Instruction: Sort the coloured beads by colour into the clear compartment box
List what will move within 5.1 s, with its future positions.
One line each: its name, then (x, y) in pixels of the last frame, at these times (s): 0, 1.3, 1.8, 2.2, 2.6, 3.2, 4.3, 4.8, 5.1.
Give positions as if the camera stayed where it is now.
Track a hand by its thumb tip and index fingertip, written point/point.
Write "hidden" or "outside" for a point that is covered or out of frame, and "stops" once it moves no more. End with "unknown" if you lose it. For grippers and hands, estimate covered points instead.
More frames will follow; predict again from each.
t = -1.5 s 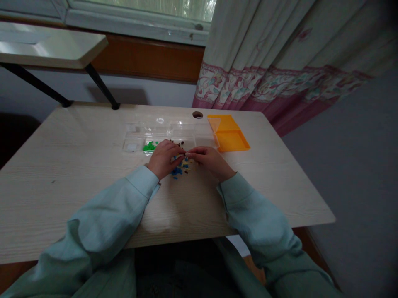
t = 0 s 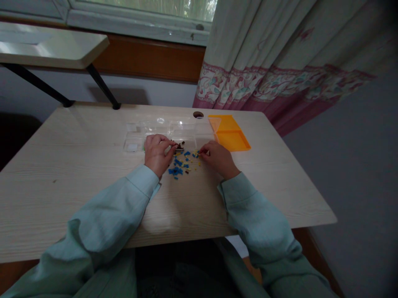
small brown bead: (187, 172) (187, 172) (187, 172) (187, 172) (188, 163) (189, 156) hidden hidden hidden
left hand: (177, 146)/(176, 144) (185, 156)/(185, 149) (183, 152)/(183, 148) (179, 147)/(178, 144) (178, 147)/(179, 143) (178, 146)/(179, 144) (185, 155)/(184, 153) stops
right hand: (201, 154)/(201, 154) (186, 152)/(188, 156) (187, 152)/(186, 156) (192, 172)/(187, 171) (191, 163)/(187, 164) (191, 157)/(189, 157) stops

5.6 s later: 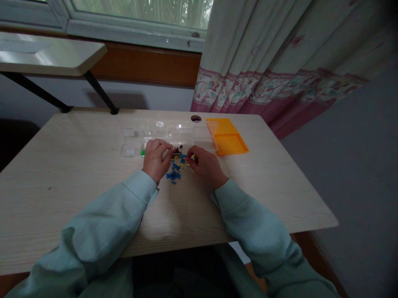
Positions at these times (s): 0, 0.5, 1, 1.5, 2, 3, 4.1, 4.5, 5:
left hand: (175, 150)/(174, 150) (172, 148)/(173, 147) (171, 147)/(174, 144) (169, 145)/(171, 142) (169, 146)/(172, 142) (170, 146)/(172, 143) (170, 146)/(173, 144) (182, 158)/(185, 151) (181, 157)/(183, 153)
right hand: (189, 159)/(188, 158) (189, 160)/(187, 159) (185, 166)/(180, 162) (172, 181)/(168, 173) (181, 166)/(178, 164) (183, 168)/(179, 165) (185, 161)/(183, 160) (187, 153)/(187, 154) (185, 155)/(186, 154)

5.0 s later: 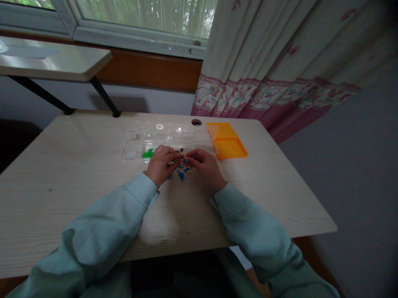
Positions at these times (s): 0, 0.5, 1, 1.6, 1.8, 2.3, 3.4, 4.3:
left hand: (182, 160)/(184, 156) (175, 153)/(173, 152) (174, 152)/(172, 150) (168, 149)/(173, 144) (168, 149)/(173, 143) (169, 149)/(173, 144) (181, 159)/(182, 154) (173, 150)/(170, 150)
right hand: (186, 158)/(186, 157) (191, 154)/(190, 152) (191, 154)/(190, 151) (184, 161)/(181, 158) (175, 168)/(172, 163) (174, 168)/(172, 167) (184, 155)/(185, 156) (178, 164)/(176, 161)

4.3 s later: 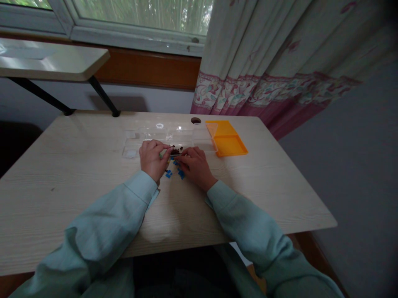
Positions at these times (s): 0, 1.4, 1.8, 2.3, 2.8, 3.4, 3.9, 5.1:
left hand: (172, 149)/(170, 149) (172, 150)/(172, 147) (171, 150)/(172, 147) (178, 155)/(181, 150) (180, 156)/(181, 152) (178, 154)/(179, 151) (173, 150)/(173, 147) (166, 147)/(171, 142)
right hand: (178, 162)/(176, 160) (178, 162)/(179, 161) (179, 161)/(179, 161) (183, 152)/(185, 154) (183, 151)/(183, 154) (185, 151)/(183, 154) (187, 149)/(183, 152) (167, 177)/(168, 169)

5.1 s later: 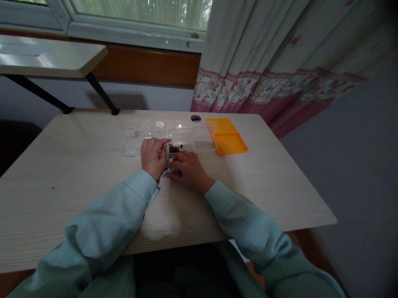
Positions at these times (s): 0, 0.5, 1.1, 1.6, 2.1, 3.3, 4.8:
pile of blue and yellow beads: (176, 168) (173, 160) stops
left hand: (166, 146)/(171, 140) (166, 146)/(171, 141) (168, 146)/(173, 141) (167, 145)/(173, 142) (168, 146)/(173, 142) (176, 151)/(178, 149) (171, 171)/(178, 163)
right hand: (167, 175)/(168, 167) (170, 170)/(170, 165) (174, 166)/(173, 166) (173, 165)/(172, 162) (174, 162)/(172, 162) (185, 150)/(181, 147) (203, 158)/(194, 154)

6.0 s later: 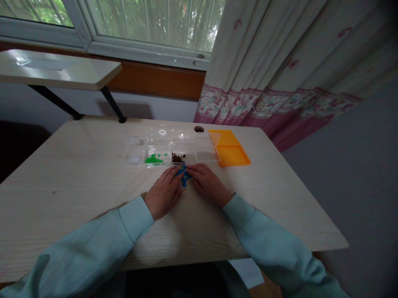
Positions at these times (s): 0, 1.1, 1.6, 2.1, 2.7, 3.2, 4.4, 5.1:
left hand: (182, 189)/(186, 174) (185, 188)/(188, 174) (185, 188)/(188, 174) (185, 189)/(188, 174) (182, 184)/(187, 171) (174, 178)/(181, 173) (184, 192)/(190, 190) (181, 183)/(179, 185)
right hand: (194, 179)/(184, 171) (207, 171)/(199, 167) (202, 175)/(193, 169) (203, 174)/(195, 168) (202, 175)/(193, 170) (203, 175)/(196, 176) (199, 184)/(190, 187) (197, 183)/(193, 185)

